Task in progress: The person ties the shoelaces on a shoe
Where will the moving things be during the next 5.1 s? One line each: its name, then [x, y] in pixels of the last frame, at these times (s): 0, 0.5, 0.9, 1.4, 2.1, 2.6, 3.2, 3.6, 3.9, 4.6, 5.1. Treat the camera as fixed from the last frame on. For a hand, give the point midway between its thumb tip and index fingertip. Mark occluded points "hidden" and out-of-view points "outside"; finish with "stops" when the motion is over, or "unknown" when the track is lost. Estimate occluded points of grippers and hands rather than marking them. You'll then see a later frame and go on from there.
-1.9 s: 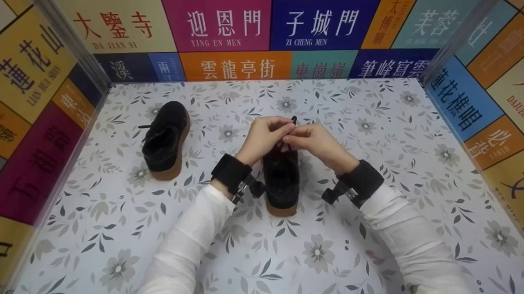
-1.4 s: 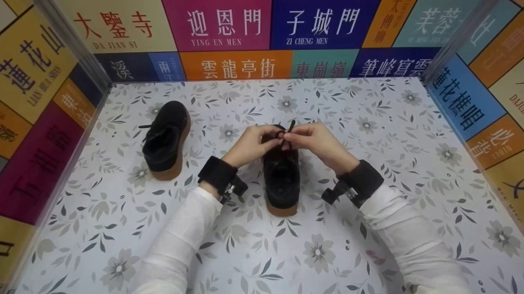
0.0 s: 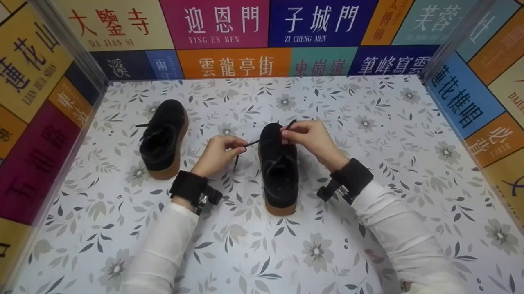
black shoelace: [270, 139] [269, 141] [269, 140] [270, 135] [276, 141] [280, 145] [282, 146] [280, 149] [279, 148] stops
left hand: [252, 143] [249, 141] [252, 148] [250, 145] [274, 139] [285, 152] [287, 156] [286, 155] [279, 149] [286, 145] [279, 144]

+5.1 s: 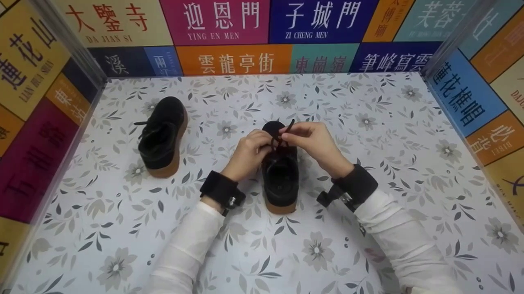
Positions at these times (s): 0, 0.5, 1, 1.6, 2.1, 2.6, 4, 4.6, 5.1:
black shoelace: [278, 143] [274, 146] [273, 145] [274, 150] [276, 153] stops
left hand: [279, 142] [268, 146] [247, 145] [233, 150] [222, 155] [214, 155] [230, 169] [257, 152] [269, 150]
right hand: [286, 131] [287, 131] [290, 133] [303, 137] [310, 143] [315, 150] [311, 143] [305, 137] [302, 134]

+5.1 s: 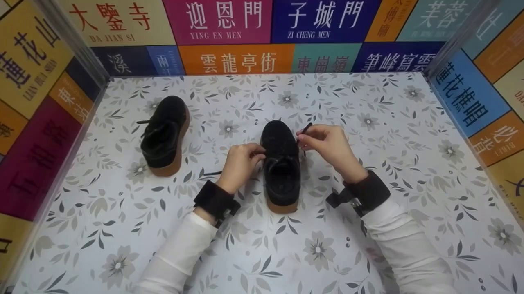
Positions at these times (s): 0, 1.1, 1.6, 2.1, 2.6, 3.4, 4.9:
black shoelace: [281, 154] [285, 149] [285, 143] [285, 138] [284, 130] [284, 130] [280, 138]
left hand: [271, 149] [281, 140] [286, 138] [290, 138] [292, 137] [290, 135] [287, 136]
right hand: [304, 134] [300, 131] [295, 129] [288, 128] [287, 129] [287, 127] [287, 141]

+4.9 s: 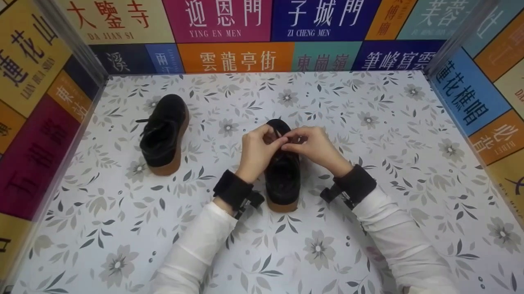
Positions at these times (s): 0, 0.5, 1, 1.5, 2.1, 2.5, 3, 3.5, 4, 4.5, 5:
black shoelace: [280, 137] [280, 137] [272, 143] [270, 144] [271, 146] [272, 146] [276, 144] [275, 144] [278, 143] [281, 142] [282, 142]
left hand: [287, 134] [284, 133] [271, 128] [246, 130] [249, 139] [256, 140] [274, 135] [272, 137] [276, 134] [284, 133] [286, 133]

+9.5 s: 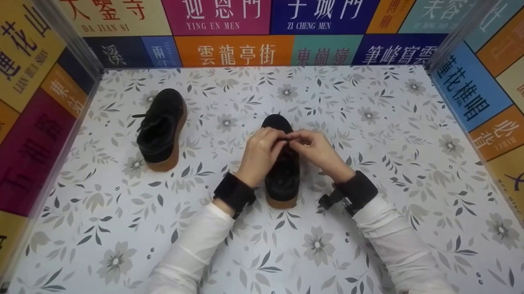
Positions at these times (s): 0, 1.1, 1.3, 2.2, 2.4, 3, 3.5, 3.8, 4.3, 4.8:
left hand: [290, 133] [293, 135] [291, 135] [277, 134] [277, 134] [274, 137] [275, 137] [281, 139] stops
right hand: [293, 137] [294, 138] [296, 140] [316, 131] [317, 131] [315, 132] [312, 134] [307, 133] [295, 139] [301, 135]

